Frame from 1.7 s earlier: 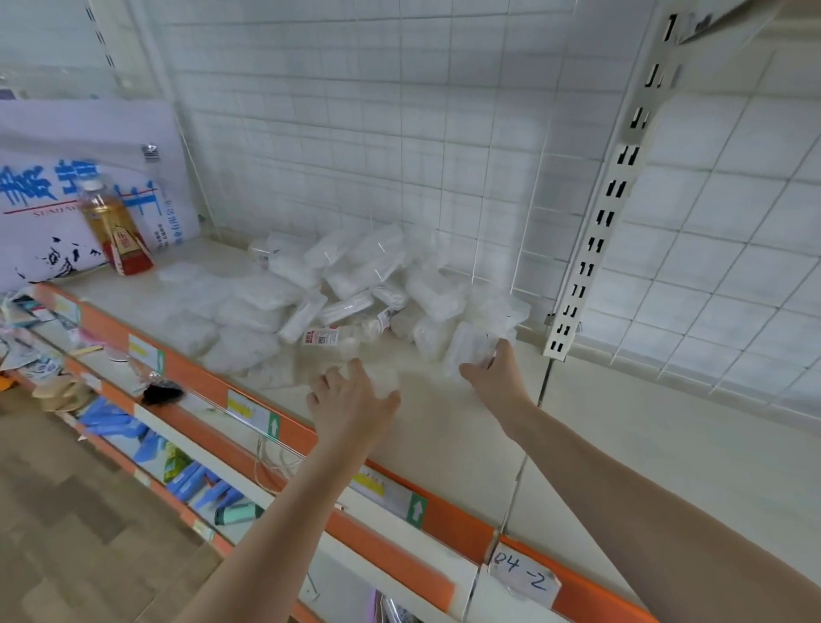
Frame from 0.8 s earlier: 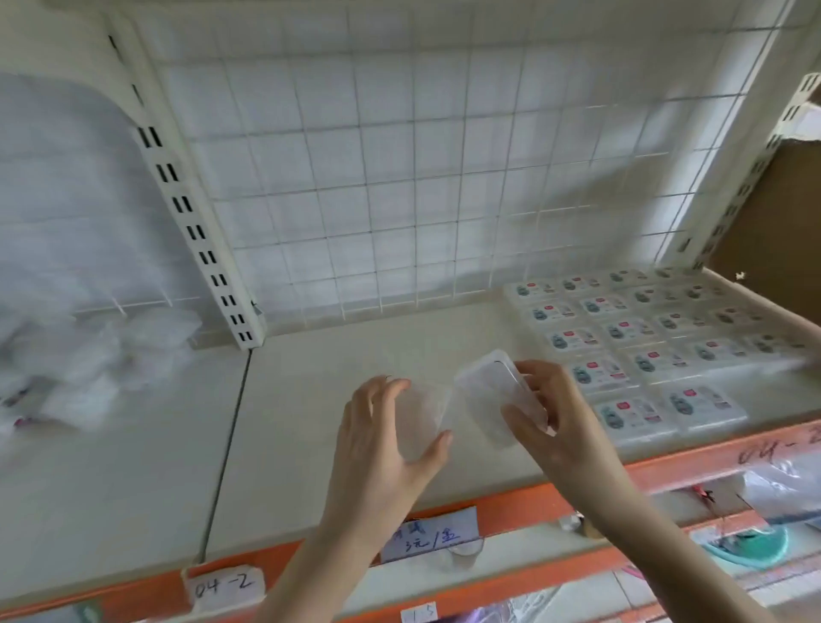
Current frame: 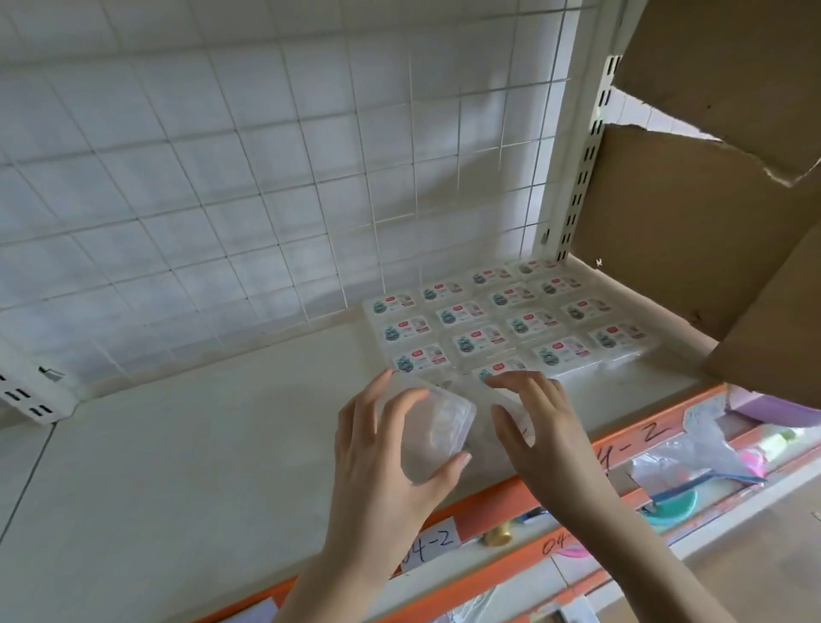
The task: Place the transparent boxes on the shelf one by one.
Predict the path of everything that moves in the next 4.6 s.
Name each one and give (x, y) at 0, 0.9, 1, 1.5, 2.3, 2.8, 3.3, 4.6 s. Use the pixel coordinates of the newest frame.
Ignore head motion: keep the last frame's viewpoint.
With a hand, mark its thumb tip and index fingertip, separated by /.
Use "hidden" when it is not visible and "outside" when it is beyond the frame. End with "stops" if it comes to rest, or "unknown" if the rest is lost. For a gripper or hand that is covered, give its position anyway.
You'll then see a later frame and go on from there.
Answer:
transparent labelled plastic box: (434, 428) (556, 360) (563, 359) (629, 375) (599, 395) (617, 393) stops
transparent labelled plastic box: (503, 414) (517, 420) (518, 421) (526, 424) (521, 412) (633, 368) (653, 372) (682, 376)
left hand: (466, 454)/(427, 391) (543, 391)/(523, 351) (557, 387)/(528, 348) (438, 419)/(505, 376) (484, 437)/(499, 367) (613, 409)/(571, 341) (614, 410)/(573, 356) (431, 431)/(439, 397)
right hand: (492, 412)/(486, 380) (548, 405)/(576, 321) (556, 403)/(575, 322) (635, 399)/(624, 338) (602, 410)/(589, 365) (603, 432)/(596, 353) (615, 413)/(624, 344) (644, 401)/(631, 356)

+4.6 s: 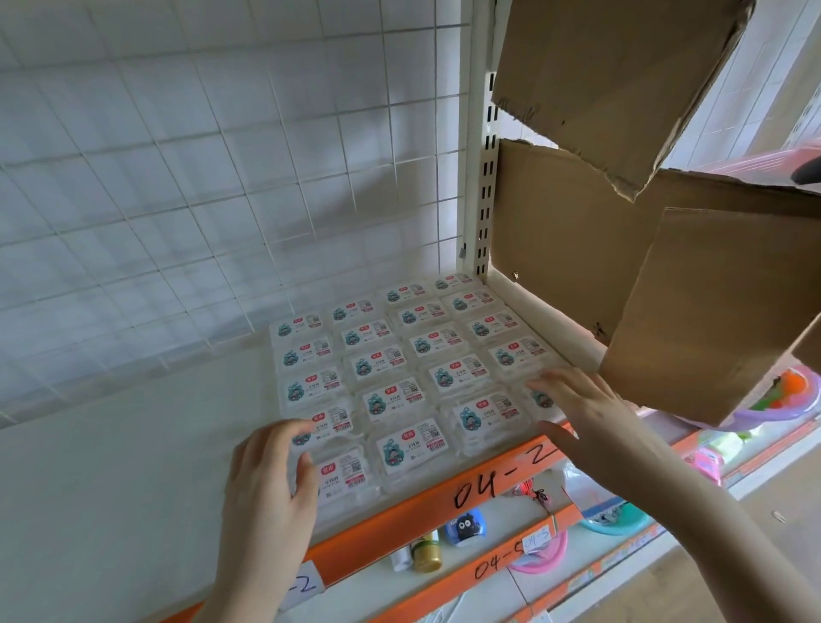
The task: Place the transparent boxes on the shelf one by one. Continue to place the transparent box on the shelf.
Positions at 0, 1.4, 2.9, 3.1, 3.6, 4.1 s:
left hand: (303, 465)/(310, 428) (203, 474)/(214, 460) outside outside outside outside
right hand: (529, 422)/(521, 374) (371, 425)/(360, 416) outside outside outside outside

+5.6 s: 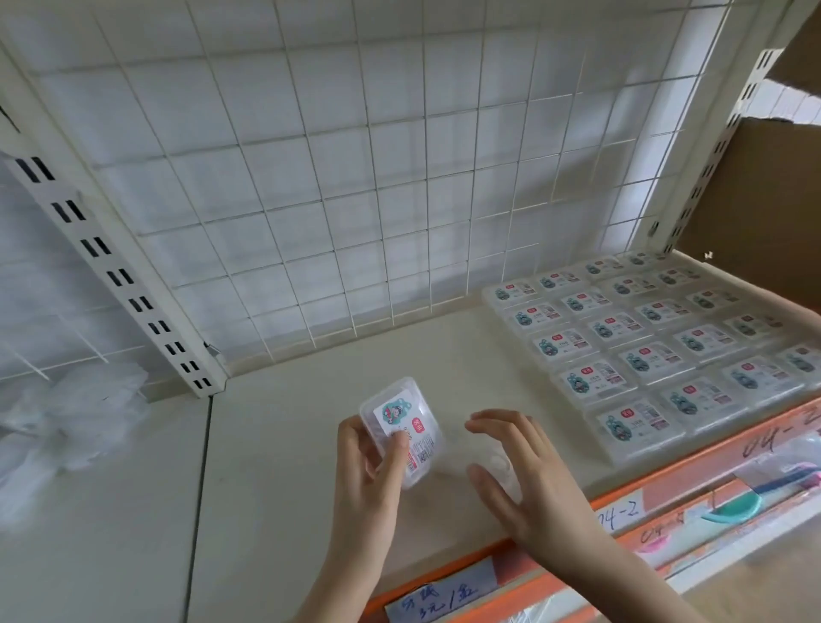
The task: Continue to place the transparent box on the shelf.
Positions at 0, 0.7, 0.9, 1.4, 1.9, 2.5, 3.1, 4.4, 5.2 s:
transparent labelled plastic box: (404, 430) (462, 338) (457, 330) (460, 327) (461, 310) stops
transparent labelled plastic box: (477, 462) (480, 454) (478, 455) (475, 439) (475, 441) (443, 393) (427, 371) (417, 324) (412, 325)
left hand: (406, 436)/(395, 428) (484, 440)/(466, 415) (499, 480)/(474, 396) (486, 460)/(464, 398) (484, 466)/(461, 414) (405, 360)/(430, 395) (415, 386)/(421, 393) (411, 332)/(426, 309) (355, 398)/(366, 383)
right hand: (467, 466)/(463, 424) (474, 355)/(466, 317) (480, 341)/(460, 315) (458, 365)/(443, 351) (466, 332)/(441, 310) (462, 355)/(441, 355) (450, 380)/(451, 357) (474, 375)/(457, 375) (393, 396)/(383, 394)

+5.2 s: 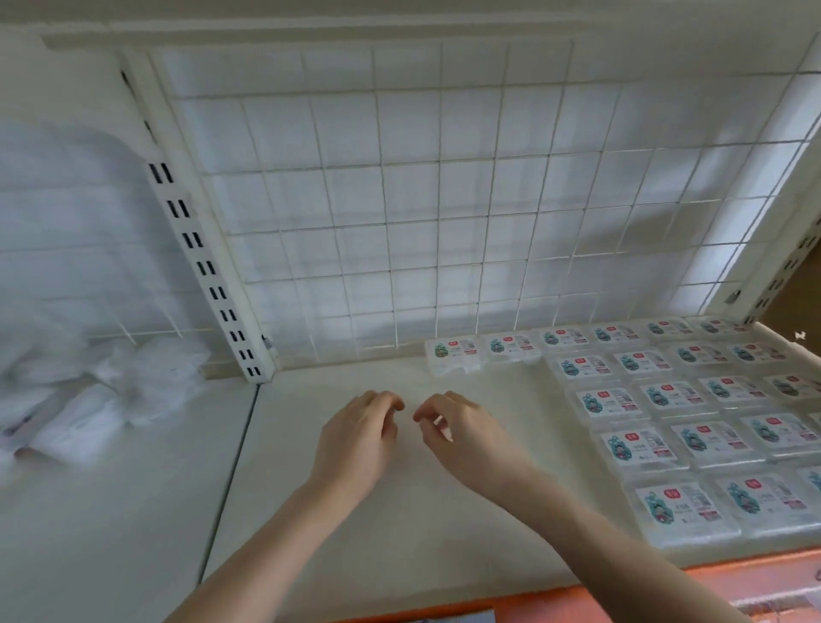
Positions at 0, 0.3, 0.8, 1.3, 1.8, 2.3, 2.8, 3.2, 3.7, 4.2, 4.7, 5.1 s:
transparent labelled plastic box: hidden hidden (34, 444) (44, 430) (41, 428) (49, 429) (239, 403) (394, 414) (435, 410) (470, 405) (442, 405) (458, 395)
transparent labelled plastic box: hidden hidden (130, 380) (132, 385) (135, 383) (166, 408) (317, 414) (485, 457) (495, 484) (484, 495) stops
left hand: (385, 414)/(398, 402) (235, 457)/(253, 439) (6, 532)/(27, 489) (56, 461)/(41, 415) (65, 453)/(67, 419) (75, 447)/(52, 421) (244, 418)/(223, 389) (393, 435)/(373, 393) (440, 440)/(410, 418) (462, 450)/(449, 416) (425, 420)/(415, 392) (428, 422)/(425, 387)
right hand: (422, 421)/(412, 416) (276, 433)/(271, 434) (114, 446)/(115, 427) (141, 403)/(161, 361) (156, 406)/(159, 355) (180, 421)/(184, 365) (310, 418)/(321, 376) (483, 457)/(480, 433) (508, 489)/(501, 453) (476, 434)/(485, 382) (462, 440)/(470, 410) (431, 431)/(471, 375)

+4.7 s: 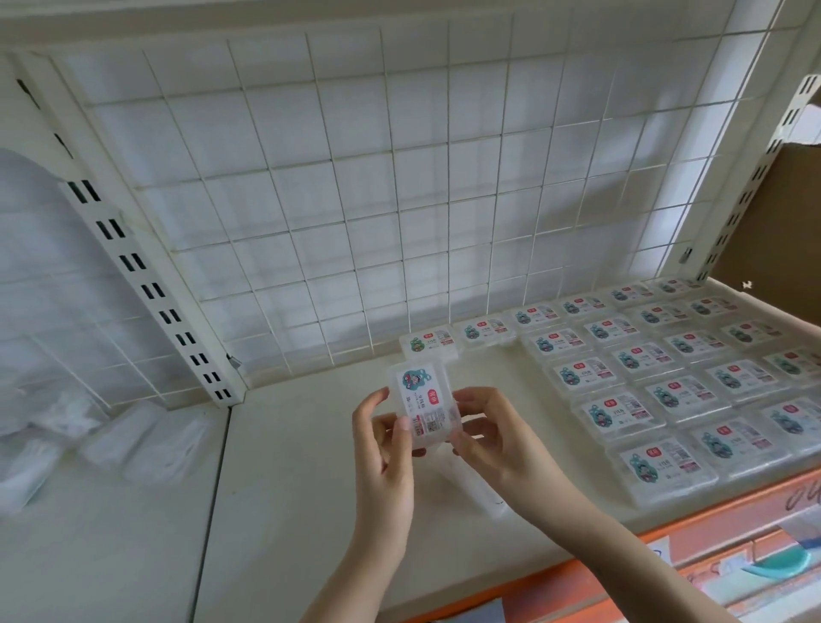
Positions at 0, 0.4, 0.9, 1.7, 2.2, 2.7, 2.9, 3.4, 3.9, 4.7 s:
transparent labelled plastic box: (425, 401) (439, 388) (482, 373) (496, 365) (502, 361) stops
transparent labelled plastic box: (475, 483) (475, 483) (485, 471) (488, 469) (481, 449) (490, 442) (465, 436) (423, 404) (434, 388) (448, 374)
left hand: (409, 418)/(395, 391) (413, 420)/(405, 385) (496, 483)/(483, 449) (477, 479)/(477, 445) (479, 475)/(454, 437) (462, 443)/(459, 429) (430, 429)/(429, 417) (396, 410)/(392, 400) (425, 402)/(410, 371) (437, 393)/(435, 373)
right hand: (449, 432)/(453, 401) (417, 429)/(450, 365) (497, 393)/(483, 355) (495, 379)/(473, 367) (475, 463)/(462, 407) (508, 396)/(489, 402) (492, 417)/(484, 401) (508, 424)/(497, 407) (485, 442)/(471, 432) (473, 453)/(465, 446)

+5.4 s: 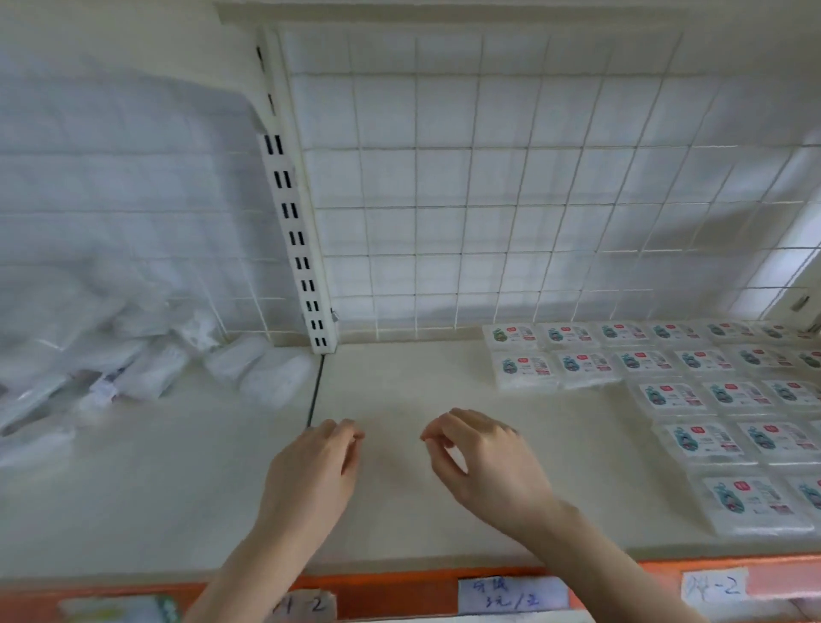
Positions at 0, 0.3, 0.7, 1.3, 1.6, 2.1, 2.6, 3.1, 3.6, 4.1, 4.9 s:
transparent labelled plastic box: hidden hidden hidden hidden (60, 319) (117, 343) (315, 403) (462, 406) (461, 417) (538, 412) (594, 411)
transparent plastic box: (277, 376) (277, 376) (277, 376) (244, 385) (243, 386) (256, 389) (400, 419) (523, 457) (527, 463) (532, 474) (541, 467)
left hand: (355, 453)/(359, 443) (146, 478)/(158, 462) (52, 492)/(54, 451) (59, 340)/(11, 300) (89, 338)/(41, 311) (147, 384)/(110, 348) (330, 431)/(303, 388) (472, 413)/(448, 401) (446, 404)/(447, 407) (514, 397)/(505, 393) (572, 496)/(544, 435)
right hand: (433, 441)/(426, 443) (264, 439)/(262, 430) (235, 399)/(248, 364) (218, 409)/(234, 362) (220, 407)/(236, 363) (222, 412)/(257, 359) (360, 431)/(384, 385) (493, 477)/(505, 421) (509, 460)/(511, 416) (529, 459)/(557, 385) (605, 443)/(583, 406)

